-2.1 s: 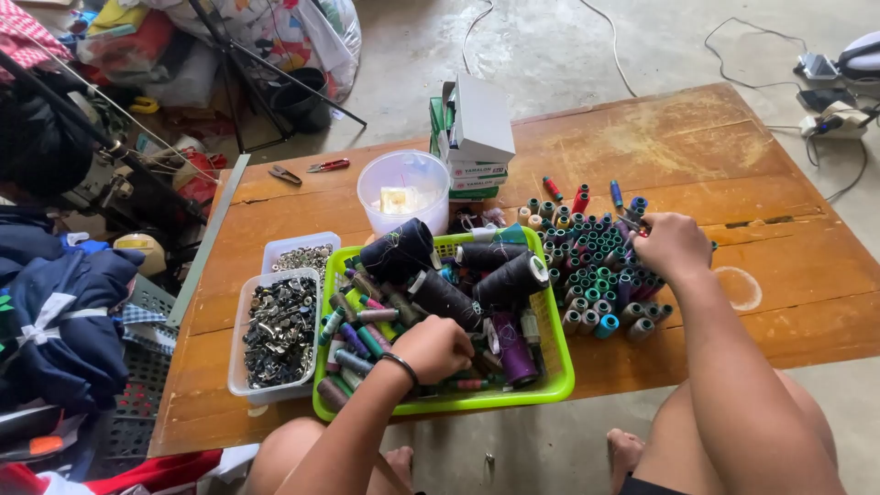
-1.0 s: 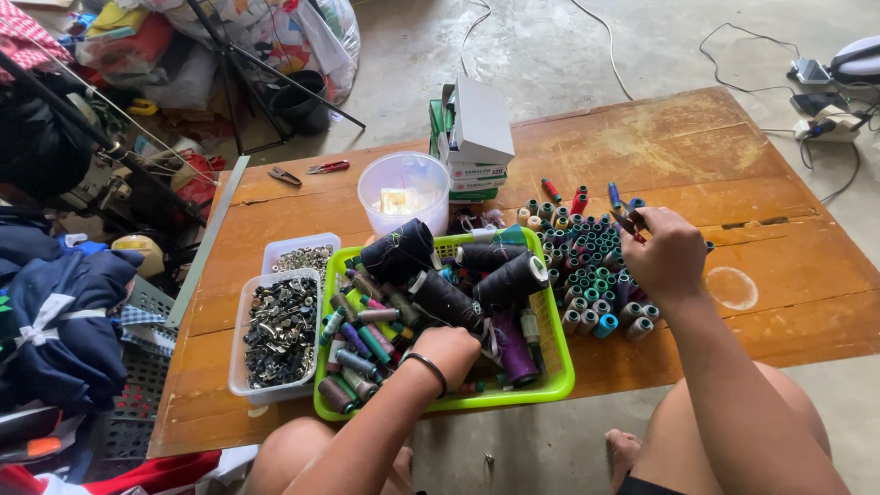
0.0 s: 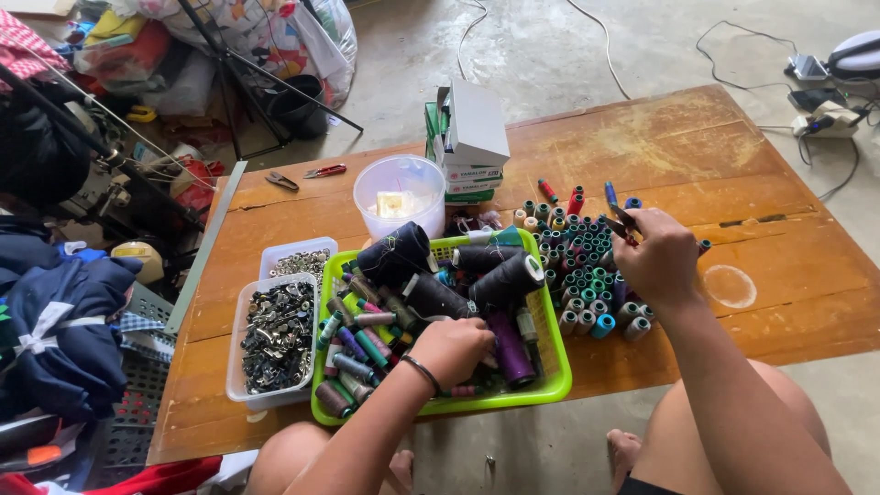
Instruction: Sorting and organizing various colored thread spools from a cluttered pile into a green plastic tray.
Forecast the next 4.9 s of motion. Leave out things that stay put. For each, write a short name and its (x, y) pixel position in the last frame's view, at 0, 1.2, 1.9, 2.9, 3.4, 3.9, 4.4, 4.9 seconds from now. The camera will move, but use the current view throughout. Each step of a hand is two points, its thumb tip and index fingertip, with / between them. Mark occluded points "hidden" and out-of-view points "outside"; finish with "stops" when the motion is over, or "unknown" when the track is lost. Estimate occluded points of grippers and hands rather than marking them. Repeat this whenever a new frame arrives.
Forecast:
thread snips: (623, 226) (528, 331) (534, 315) (572, 280) (550, 293) (566, 285) (549, 292) (547, 288)
pale pink thread spool: (488, 360) (487, 320) (490, 303) (521, 261) (505, 287) (517, 276) (505, 292) (499, 285)
left hand: (478, 357)/(480, 348) (492, 327)/(496, 297) (510, 328)/(495, 272) (479, 292)/(472, 261) (485, 301)/(485, 295) (454, 299)/(456, 262) (493, 306)/(486, 296) (486, 302)/(480, 293)
right hand: (616, 228)/(620, 227) (520, 333)/(506, 316) (509, 308)/(499, 298) (543, 265)/(535, 255) (532, 283)/(521, 273) (542, 271)/(531, 262) (515, 298)/(518, 251) (510, 303)/(520, 250)

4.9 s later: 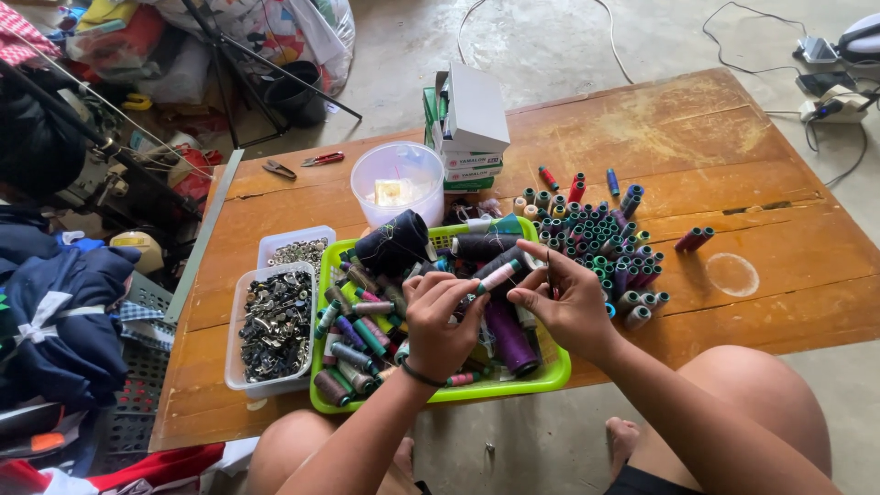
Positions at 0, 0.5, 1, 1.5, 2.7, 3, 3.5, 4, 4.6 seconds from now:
thread snips: (547, 279) (538, 304) (520, 283) (570, 263) (635, 198) (627, 206) (622, 209) (576, 232) hidden
pale pink thread spool: (498, 276) (465, 256) (487, 270) (492, 274) (627, 216) hidden hidden hidden hidden
black thread cone with white core: (502, 268) (502, 268) (502, 268) (502, 268) (502, 268) (502, 268) (502, 268) (502, 268) (487, 280)
black thread cone: (431, 282) (431, 282) (431, 282) (431, 282) (431, 282) (431, 282) (431, 282) (431, 282) (443, 298)
left hand: (485, 293)/(479, 284) (456, 276)/(449, 266) (472, 284)/(472, 275) (478, 290)/(474, 279) (476, 304)/(480, 294) (476, 315)/(477, 312) (506, 341)/(508, 330) (520, 349)/(500, 341) (458, 301)/(446, 271)
right hand: (509, 294)/(520, 240) (500, 318)/(499, 279) (523, 295)/(522, 273) (539, 279)/(540, 252) (629, 214)/(637, 202) (624, 223)/(630, 212) (626, 225)/(628, 223) (563, 237)/(561, 221) (511, 285)/(510, 254)

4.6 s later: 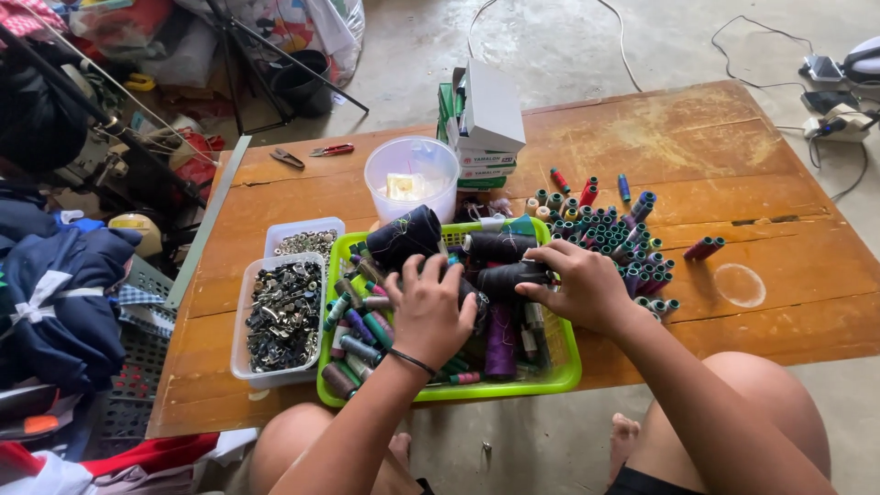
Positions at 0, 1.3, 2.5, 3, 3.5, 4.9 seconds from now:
olive thread spool: hidden hidden hidden hidden (498, 347) (504, 299)
neon yellow thread cone: hidden hidden (474, 325) (497, 302) (535, 270) (535, 270)
black thread cone with white core: (513, 279) (504, 278) (547, 282) stops
black thread cone: (465, 296) (489, 254) stops
left hand: (470, 299)/(459, 268) (479, 310)/(470, 308) (473, 309)/(458, 306) (463, 273)/(464, 282) (455, 313)/(449, 290) (492, 301)/(495, 288)
right hand: (524, 286)/(526, 255) (499, 307)/(492, 272) (488, 361)/(475, 311) (523, 323)/(501, 288) (516, 333)/(498, 333) (503, 316)/(500, 292)

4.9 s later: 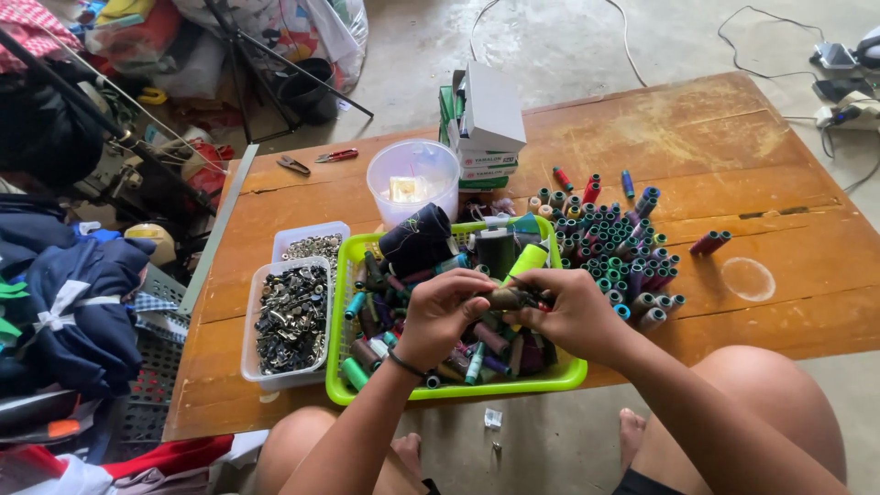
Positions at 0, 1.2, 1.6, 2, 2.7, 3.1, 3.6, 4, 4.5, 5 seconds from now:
thread snips: (533, 293) (525, 295) (527, 313) (682, 184) (667, 208) (669, 207) (669, 208) (660, 193) (576, 259) (520, 307)
olive thread spool: (506, 298) (494, 295) (513, 303) (671, 198) (664, 226) hidden hidden hidden (666, 229) (666, 229)
gray-green thread spool: hidden hidden hidden hidden hidden hidden hidden hidden (488, 342) (488, 314)
left hand: (494, 301)/(497, 287) (494, 295)/(487, 278) (494, 299)/(486, 267) (467, 280)/(470, 275) (469, 286)/(470, 283) (467, 289)/(468, 287) (476, 301)/(474, 305) (505, 336)/(468, 335) (494, 326)/(470, 331) (494, 307)/(488, 317)
right hand: (507, 315)/(503, 292) (492, 307)/(488, 285) (510, 322)/(494, 290) (660, 197)/(675, 180) (662, 223)/(664, 218) (663, 222)/(673, 224) (654, 216)/(672, 228) (652, 198)/(665, 197) (557, 263)/(554, 247) (493, 325)/(482, 297)

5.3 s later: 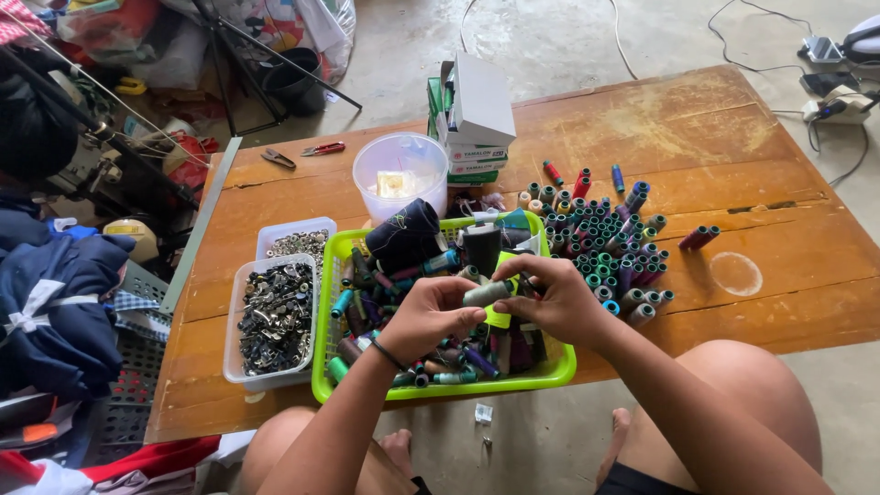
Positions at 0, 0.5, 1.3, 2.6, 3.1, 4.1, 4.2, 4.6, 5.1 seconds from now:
thread snips: (529, 287) (574, 245) (556, 257) (522, 291) (500, 327) (503, 299) (503, 298) (505, 304) (559, 279)
gray-green thread spool: (488, 293) (523, 249) (502, 263) (466, 257) (435, 250) (486, 280) (487, 280) (493, 283) (482, 272)
left hand: (487, 316)/(487, 300) (474, 298)/(472, 298) (451, 305)/(466, 261) (458, 275)/(446, 256) (431, 266)/(416, 246) (477, 299)/(476, 288) (478, 300)/(475, 289) (485, 304)/(483, 296) (469, 287)/(461, 264)
right hand: (494, 304)/(489, 277) (532, 261)/(535, 239) (513, 272)/(515, 246) (474, 296)/(480, 265) (482, 340)/(471, 312) (511, 307)/(495, 292) (508, 307)/(495, 294) (506, 311)/(498, 303) (507, 302)/(509, 240)

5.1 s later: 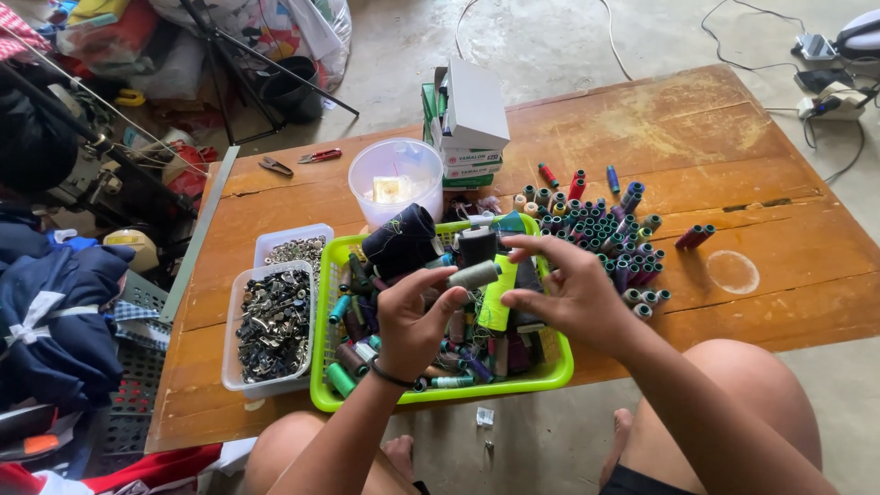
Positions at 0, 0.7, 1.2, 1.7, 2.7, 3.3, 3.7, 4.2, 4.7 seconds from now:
thread snips: (553, 281) (687, 201) (668, 212) (669, 214) (541, 287) (522, 288) (527, 278) (594, 239) (517, 296)
gray-green thread spool: (474, 275) (669, 221) (664, 238) (662, 245) stops
blue-violet thread spool: hidden hidden hidden hidden (457, 308) (466, 285) (470, 275) (530, 229) (468, 288)
left hand: (464, 291)/(456, 268) (463, 286)/(465, 274) (459, 292)/(461, 284) (435, 331)/(438, 338) (482, 326)/(473, 299) (478, 294)/(477, 277) (503, 305)/(503, 294) (431, 294)/(426, 245) (482, 296)/(484, 289)
right hand: (502, 304)/(503, 243) (668, 225)/(690, 225) (665, 240)/(678, 245) (666, 243)/(680, 248) (494, 305)/(492, 259) (477, 301)/(478, 286) (483, 287)/(483, 276) (549, 245)/(547, 234) (478, 296)/(481, 284)

